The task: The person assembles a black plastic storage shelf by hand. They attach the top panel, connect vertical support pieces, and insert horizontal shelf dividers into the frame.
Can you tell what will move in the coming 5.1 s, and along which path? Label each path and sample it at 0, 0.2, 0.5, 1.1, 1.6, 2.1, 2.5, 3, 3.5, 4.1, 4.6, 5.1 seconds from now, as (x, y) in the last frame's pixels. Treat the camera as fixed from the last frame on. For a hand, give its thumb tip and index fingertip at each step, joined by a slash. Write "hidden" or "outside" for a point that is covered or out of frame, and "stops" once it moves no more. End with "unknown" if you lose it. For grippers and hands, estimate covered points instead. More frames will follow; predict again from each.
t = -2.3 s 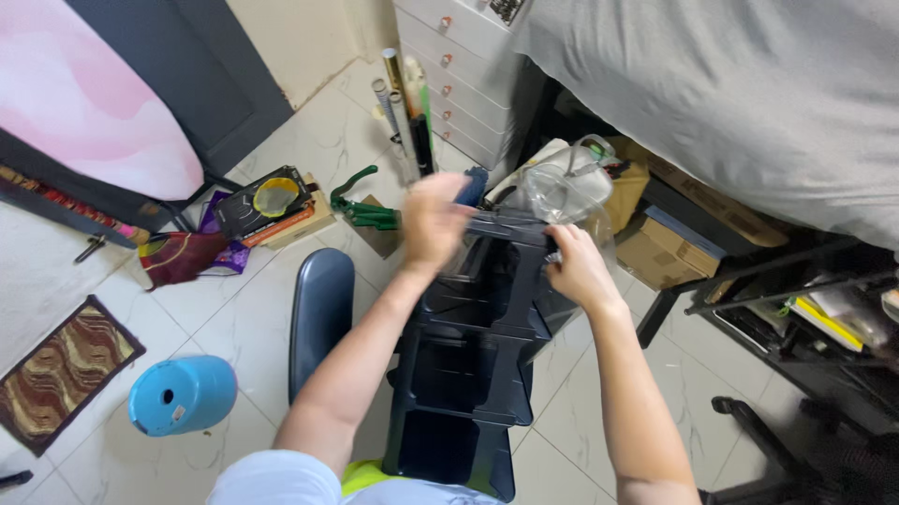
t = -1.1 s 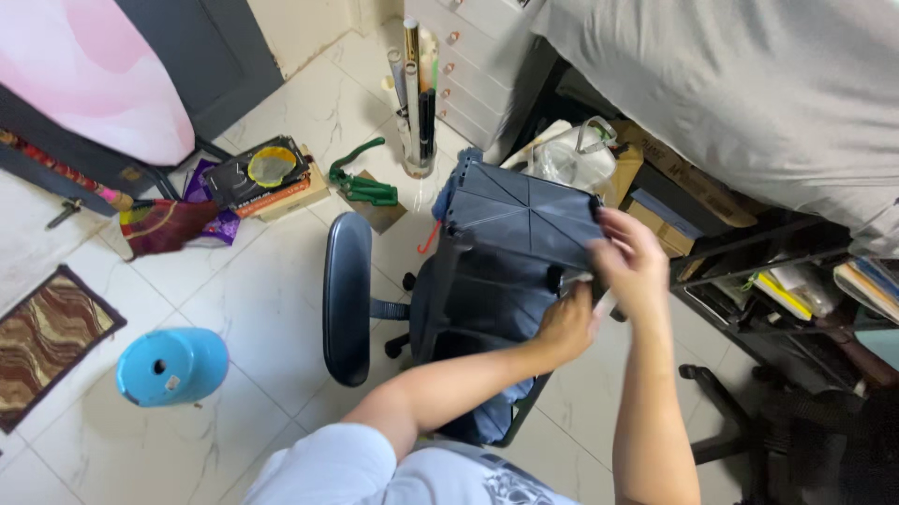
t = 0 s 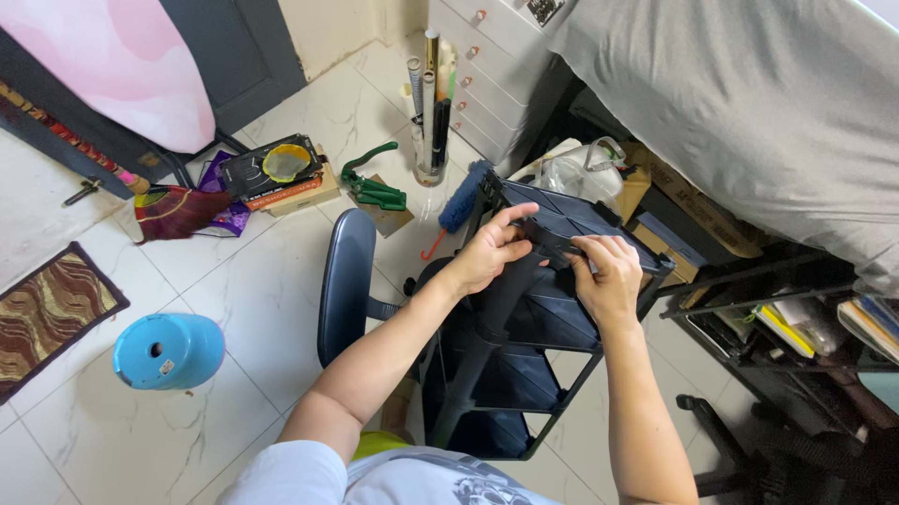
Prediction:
black plastic tiered shelf: (531, 325) (534, 329) (536, 328) (533, 327) (534, 332) (545, 331) (556, 342) (514, 335) (500, 330) (502, 328) (504, 329) (505, 334)
left hand: (529, 247)/(538, 207) (534, 247)/(540, 217) (540, 254)/(542, 221) (529, 258)/(559, 237) (538, 242)/(539, 241) (507, 236)/(501, 212) (548, 224)/(556, 234) (526, 255)/(526, 254) (527, 258)/(517, 238) (533, 255)/(522, 234) (531, 260)/(520, 242) (511, 258)/(474, 227)
right hand: (566, 252)/(574, 242) (570, 253)/(576, 243) (565, 268)/(577, 227) (561, 279)/(564, 239) (560, 270)/(556, 245) (580, 304)/(594, 267) (623, 315)/(655, 309) (611, 302)/(614, 284) (555, 258)/(550, 228) (558, 254)/(557, 228) (559, 258)/(556, 230) (546, 259)/(544, 232)

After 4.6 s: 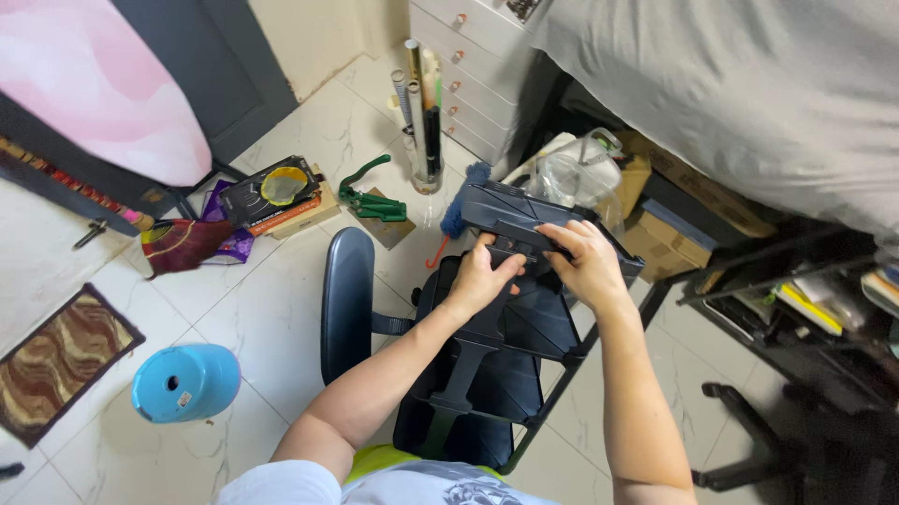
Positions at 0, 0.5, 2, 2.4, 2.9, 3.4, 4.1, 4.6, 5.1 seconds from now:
black plastic tiered shelf: (499, 334) (500, 339) (519, 327) (518, 325) (516, 323) (528, 321) (523, 321) (514, 324) (512, 325)
left hand: (521, 260)/(508, 243) (500, 260)/(460, 232) (534, 237)/(534, 190) (543, 229)/(542, 178) (556, 228)/(553, 174) (568, 228)/(559, 168) (570, 226)/(550, 162) (559, 226)/(554, 193) (543, 233)/(544, 201)
right hand: (547, 257)/(541, 229) (534, 259)/(528, 232) (567, 243)/(565, 213) (571, 236)/(569, 204) (583, 234)/(583, 204) (591, 230)/(593, 204) (592, 232)/(592, 205) (576, 243)/(574, 202) (560, 248)/(565, 212)

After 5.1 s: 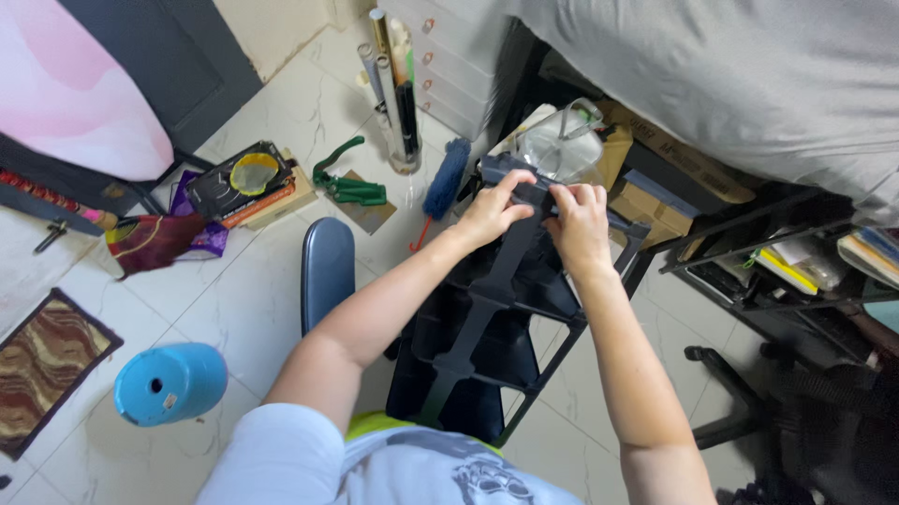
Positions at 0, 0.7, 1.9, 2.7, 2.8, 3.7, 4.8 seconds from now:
left hand: (530, 210)/(531, 177) (487, 201)/(514, 179) (514, 197)/(526, 188) (518, 197)/(520, 192) (512, 200)/(516, 193) (538, 221)/(550, 182) (561, 323)/(563, 289)
right hand: (549, 226)/(553, 188) (542, 223)/(542, 194) (537, 224)/(540, 193) (536, 222)/(538, 197) (534, 218)/(535, 200) (611, 217)/(616, 207) (599, 211)/(606, 206)

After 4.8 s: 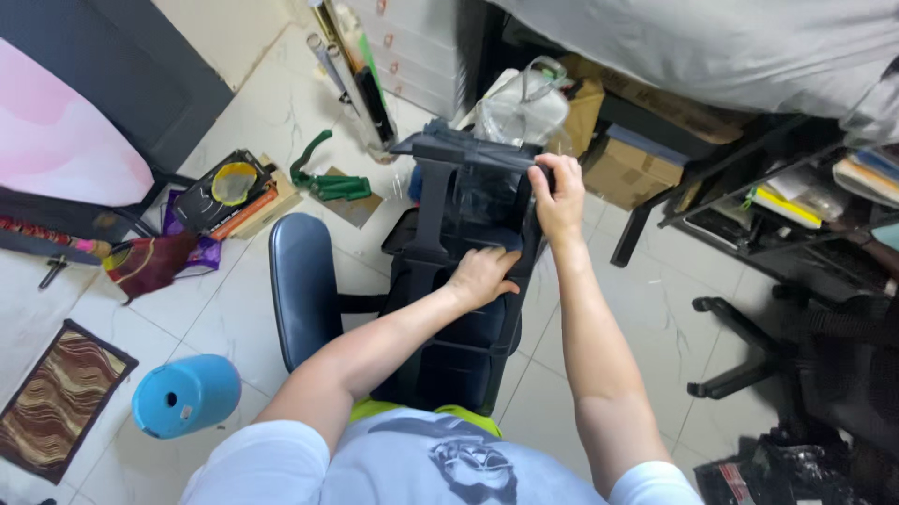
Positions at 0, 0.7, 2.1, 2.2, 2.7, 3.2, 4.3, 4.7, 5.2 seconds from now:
black plastic tiered shelf: (464, 274) (455, 273) (443, 286) (445, 287) (443, 282) (470, 293) (471, 208) (467, 210) (463, 239)
left hand: (516, 290)/(515, 256) (513, 302)/(508, 273) (424, 176)/(433, 151) (425, 171)/(439, 154) (406, 201)/(392, 158) (435, 262)/(441, 249) (514, 297)/(542, 260) (490, 341)/(514, 319) (466, 356)/(485, 339)
right hand: (531, 170)/(538, 163) (525, 180)/(530, 178) (430, 185)/(444, 159) (430, 185)/(443, 163) (437, 187)/(449, 159) (510, 221)/(510, 182) (583, 359)/(595, 328) (496, 357)/(490, 347) (457, 365)/(451, 354)

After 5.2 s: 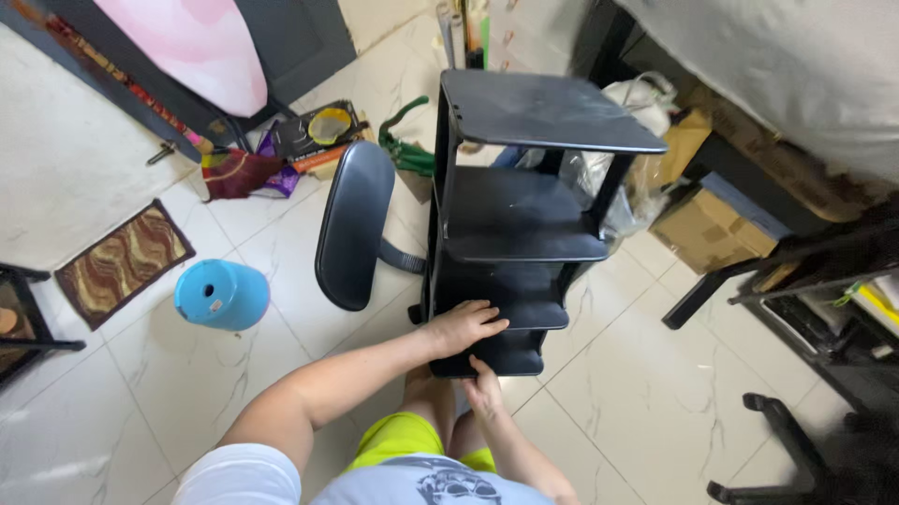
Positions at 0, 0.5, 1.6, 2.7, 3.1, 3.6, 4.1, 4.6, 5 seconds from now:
black plastic tiered shelf: (517, 224) (462, 241) (502, 258) (498, 230) (504, 200) (515, 196) (500, 208) stops
clear plastic bag of black shelf parts: (607, 189) (607, 189) (607, 189) (607, 189) (594, 164) (590, 183) (594, 182) (587, 179) (567, 196)
left hand: (482, 334)/(507, 325) (437, 345)/(477, 336) (433, 288)/(429, 262) (511, 289)/(517, 229) (504, 283)/(512, 222) (490, 262)/(495, 204) (468, 258)/(469, 206) (467, 253)/(468, 214) (466, 251)/(465, 211)
right hand: (471, 346)/(469, 334) (556, 301)/(573, 279) (574, 300)/(576, 296) (537, 334)/(538, 295) (616, 207)/(630, 182) (578, 235)/(595, 222) (563, 248)/(561, 241) (535, 251)/(542, 219) (535, 263)/(530, 253)

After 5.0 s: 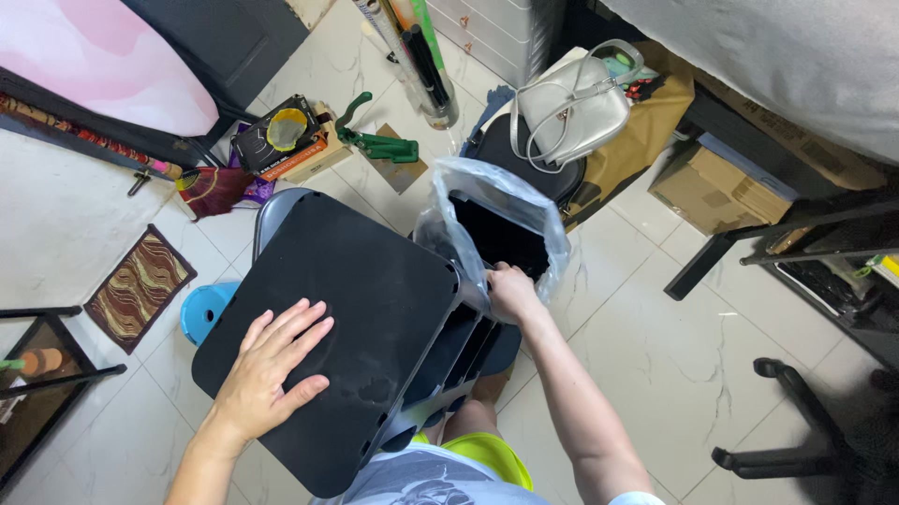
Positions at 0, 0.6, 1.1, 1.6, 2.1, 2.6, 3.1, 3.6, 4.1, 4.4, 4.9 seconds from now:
black plastic tiered shelf: (351, 344) (346, 341) (327, 361) (276, 431) (239, 491) stops
clear plastic bag of black shelf parts: (494, 236) (481, 216) (482, 177) (461, 195) stops
bundle of black support pieces: hidden hidden (482, 196) (568, 127) (394, 274) (329, 345) (261, 405) (261, 405) (317, 349) (320, 354) (269, 326)
left hand: (330, 384)/(330, 322) (343, 390)/(341, 325) (369, 395)/(362, 331) (376, 420)/(364, 355) (351, 384)/(333, 299) (289, 390)/(311, 342) (257, 412)/(280, 396) (248, 411)/(282, 403) (319, 401)/(346, 336) (324, 395)/(321, 332) (305, 324)/(302, 292)
right hand: (488, 295)/(482, 282) (483, 243)/(472, 236) (488, 214)/(488, 191) (617, 162)/(634, 141) (448, 335)/(460, 327) (436, 388)/(438, 337) (302, 425)/(299, 383) (318, 387)/(327, 385) (352, 344)/(358, 342) (381, 327)/(383, 328) (269, 434)/(274, 440)

